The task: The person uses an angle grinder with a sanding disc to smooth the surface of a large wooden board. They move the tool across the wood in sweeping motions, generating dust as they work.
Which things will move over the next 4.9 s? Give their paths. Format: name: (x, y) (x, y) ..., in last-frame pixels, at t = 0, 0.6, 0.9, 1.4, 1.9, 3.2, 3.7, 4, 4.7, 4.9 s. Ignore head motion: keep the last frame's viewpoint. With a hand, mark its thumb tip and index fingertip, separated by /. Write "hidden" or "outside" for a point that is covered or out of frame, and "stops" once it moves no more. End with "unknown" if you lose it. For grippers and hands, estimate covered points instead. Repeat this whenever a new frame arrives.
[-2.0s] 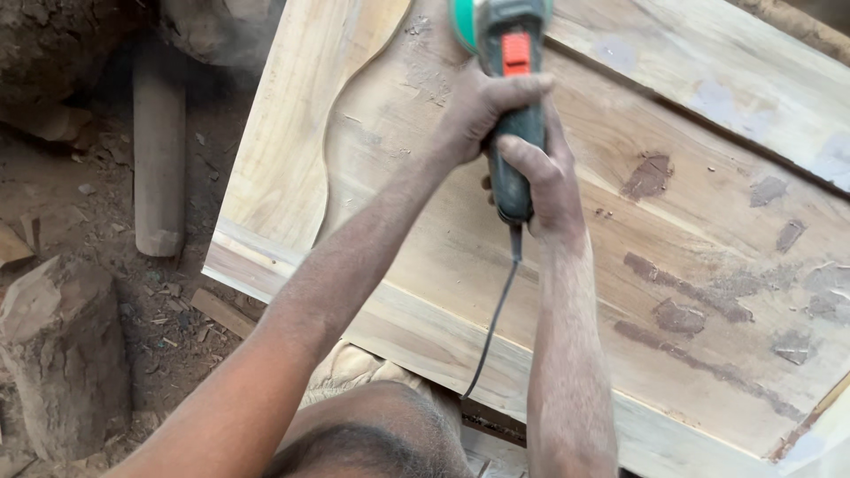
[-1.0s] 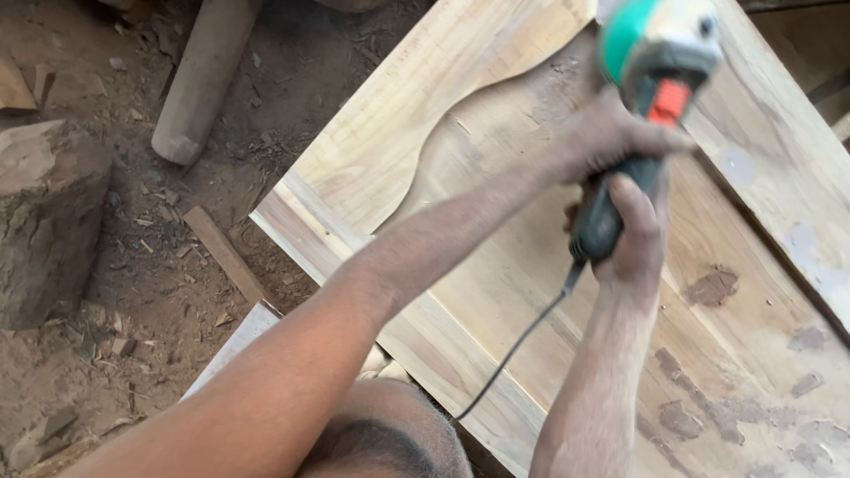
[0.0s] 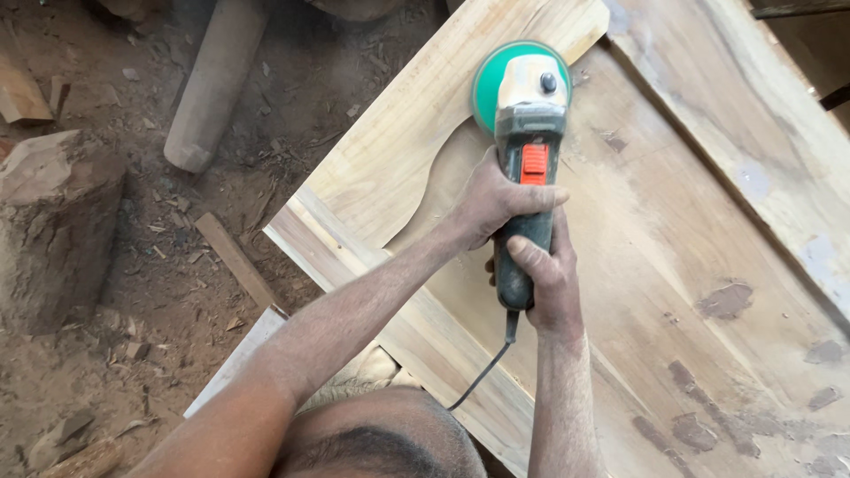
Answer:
angle grinder with green sanding disc: (533, 170) (536, 153) (411, 226) (576, 105) (488, 146) (476, 138) (365, 306) (408, 387) (625, 440) (625, 426)
left hand: (564, 192)/(548, 160) (565, 181)/(551, 151) (444, 241)/(433, 210) (607, 136)/(593, 100) (520, 168)/(508, 147) (509, 161)/(494, 140) (387, 327)/(387, 302) (432, 415)/(431, 381) (645, 469)/(622, 412) (646, 450)/(632, 411)
right hand: (518, 238)/(529, 191) (512, 227)/(524, 182) (418, 291)/(436, 238) (551, 186)/(553, 141) (479, 226)/(485, 177) (466, 220)/(476, 167) (372, 376)/(401, 304) (407, 465)/(431, 386) outside/(611, 458) outside/(616, 440)

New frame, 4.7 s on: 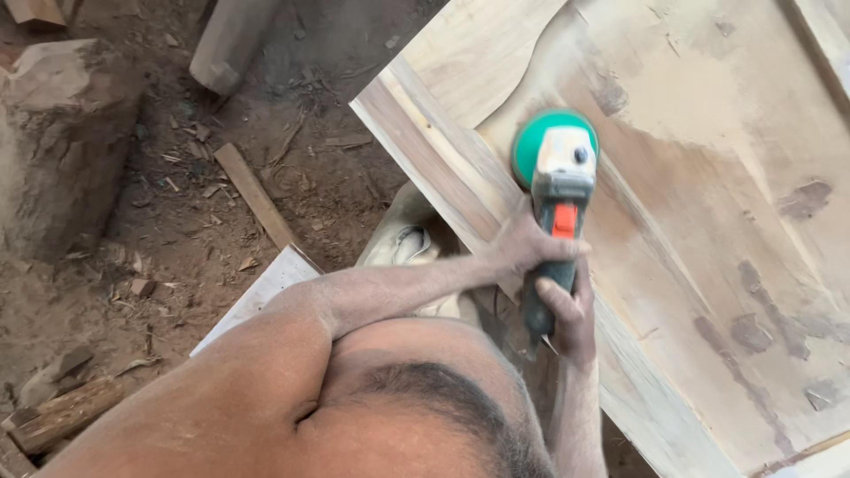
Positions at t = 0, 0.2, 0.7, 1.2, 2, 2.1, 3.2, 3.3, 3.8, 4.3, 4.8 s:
angle grinder with green sanding disc: (562, 223) (561, 204) (642, 306) (701, 356) (623, 28) (628, 30) (669, 137) (647, 118) (668, 166) (648, 57) (755, 68)
left hand: (579, 247)/(562, 210) (580, 224)/(570, 203) (659, 336)/(649, 299) (713, 394)/(692, 339) (654, 56)/(632, 51) (656, 55)/(633, 46) (695, 164)/(644, 131) (681, 144)/(653, 127) (694, 193)/(654, 155) (681, 77)/(655, 68) (778, 101)/(748, 87)
right hand: (539, 285)/(549, 250) (547, 267)/(553, 227) (618, 364)/(629, 320) (658, 395)/(677, 359) (605, 92)/(611, 61) (607, 91)/(613, 60) (647, 194)/(646, 163) (636, 182)/(635, 150) (644, 219)/(643, 187) (644, 119)/(637, 85) (729, 131)/(719, 106)

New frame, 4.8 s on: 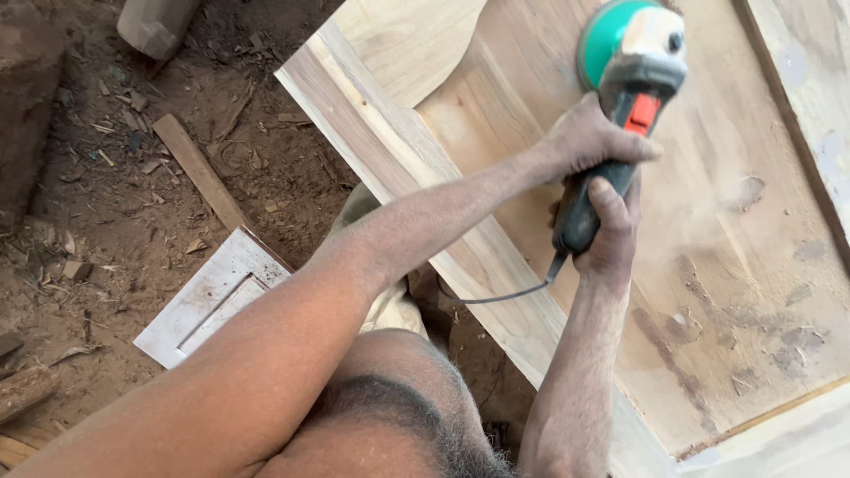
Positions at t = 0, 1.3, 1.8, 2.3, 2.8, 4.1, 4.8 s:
angle grinder with green sanding disc: (635, 119) (681, 92) (682, 166) (601, 161) (636, 105) (695, 286) (710, 123)
left hand: (652, 153)/(635, 131) (699, 129)/(676, 114) (692, 203)/(673, 177) (625, 191)/(604, 169) (658, 145)/(636, 126) (693, 318)/(677, 282) (716, 158)/(695, 140)
right hand: (595, 185)/(602, 150) (640, 163)/(647, 123) (634, 222)/(639, 186) (576, 224)/(582, 184) (605, 183)/(621, 139) (642, 318)/(658, 283) (674, 208)/(697, 153)

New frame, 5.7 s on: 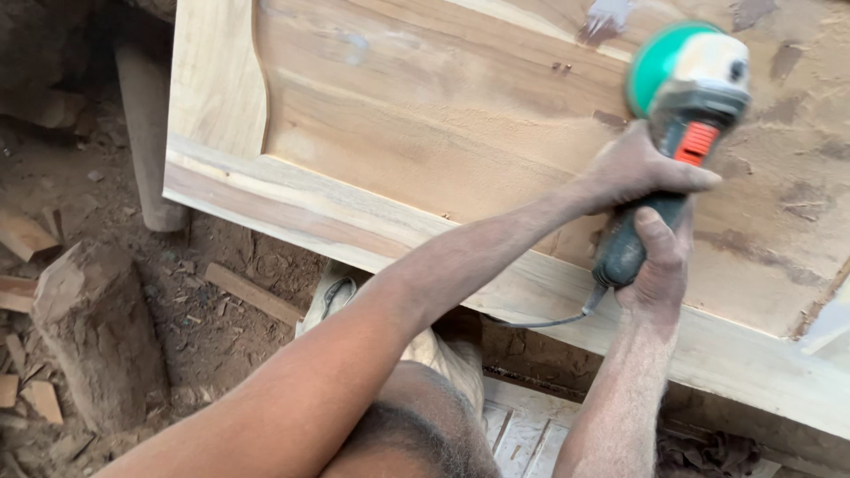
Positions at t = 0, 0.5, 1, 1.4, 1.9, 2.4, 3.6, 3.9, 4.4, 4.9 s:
angle grinder with green sanding disc: (688, 149) (582, 168) (545, 154) (640, 141) (612, 76) (657, 81) (558, 226) (618, 237) (479, 166) (564, 204)
left hand: (708, 183)/(688, 159) (611, 197)/(588, 162) (576, 182)/(560, 155) (664, 173)/(652, 145) (642, 107)/(624, 102) (681, 119)/(660, 114) (589, 249)/(578, 219) (644, 261)/(628, 228) (510, 172)/(499, 157) (594, 215)/(577, 190)
right hand: (638, 211)/(655, 167) (550, 235)/(564, 191) (532, 226)/(542, 184) (593, 198)/(609, 159) (576, 147)/(589, 102) (622, 159)/(631, 115) (540, 291)/(555, 246) (580, 297)/(596, 246) (484, 226)/(485, 184) (562, 263)/(567, 217)

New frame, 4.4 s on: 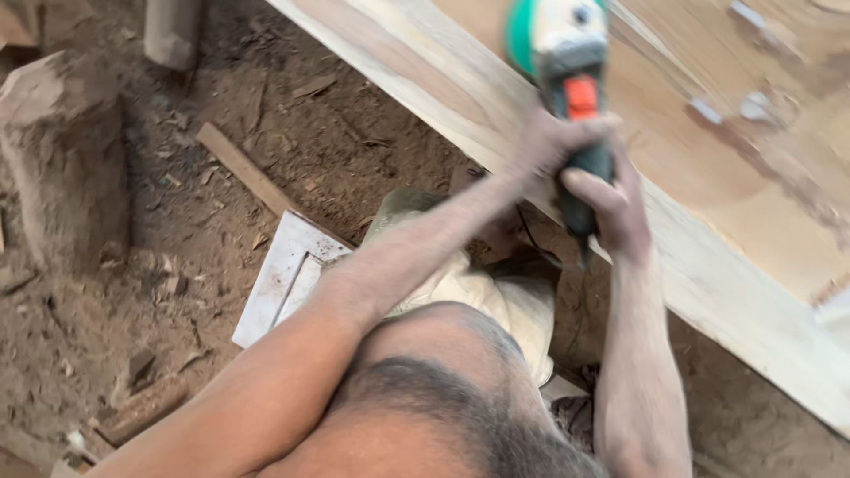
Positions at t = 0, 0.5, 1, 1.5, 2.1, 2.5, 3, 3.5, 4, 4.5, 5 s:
angle grinder with green sanding disc: (579, 104) (654, 173) (606, 141) (613, 136) (630, 151) (660, 158) (737, 261) (682, 197) (779, 249) (792, 232) (805, 261)
left hand: (613, 121)/(597, 98) (684, 194)/(666, 159) (642, 157)/(623, 123) (648, 157)/(627, 118) (657, 176)/(636, 137) (685, 182)/(668, 157) (730, 287)/(717, 250) (693, 231)/(676, 178) (774, 277)/(757, 227) (794, 267)/(766, 205) (803, 293)/(784, 230)
right hand: (571, 177)/(577, 127) (639, 239)/(648, 187) (607, 209)/(610, 164) (602, 204)/(612, 155) (608, 217)/(620, 176) (635, 227)/(653, 179) (690, 301)/(705, 264) (657, 266)/(671, 219) (755, 299)/(760, 263) (764, 294)/(762, 251) (783, 320)/(777, 277)

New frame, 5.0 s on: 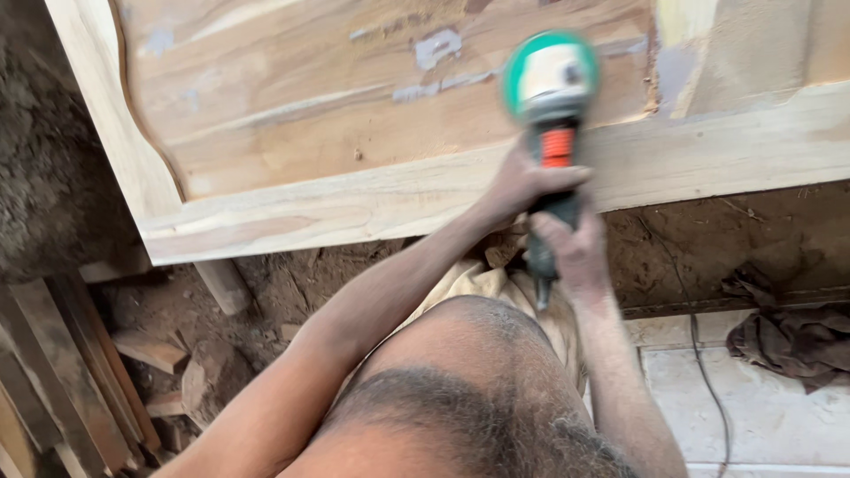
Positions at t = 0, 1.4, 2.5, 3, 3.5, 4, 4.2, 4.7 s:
angle grinder with green sanding disc: (555, 153) (541, 178) (457, 129) (381, 102) (502, 101) (338, 123) (398, 114) (475, 96)
left hand: (583, 176)/(559, 135) (570, 197)/(565, 167) (485, 134)/(484, 121) (406, 104)/(409, 100) (535, 117)/(533, 109) (362, 118)/(370, 118) (423, 116)/(424, 109) (503, 107)/(506, 99)
right hand: (536, 217)/(552, 179) (501, 242)/(531, 195) (444, 191)/(464, 146) (384, 157)/(394, 118) (464, 169)/(488, 134) (357, 167)/(364, 126) (399, 168)/(412, 129) (454, 161)/(473, 122)

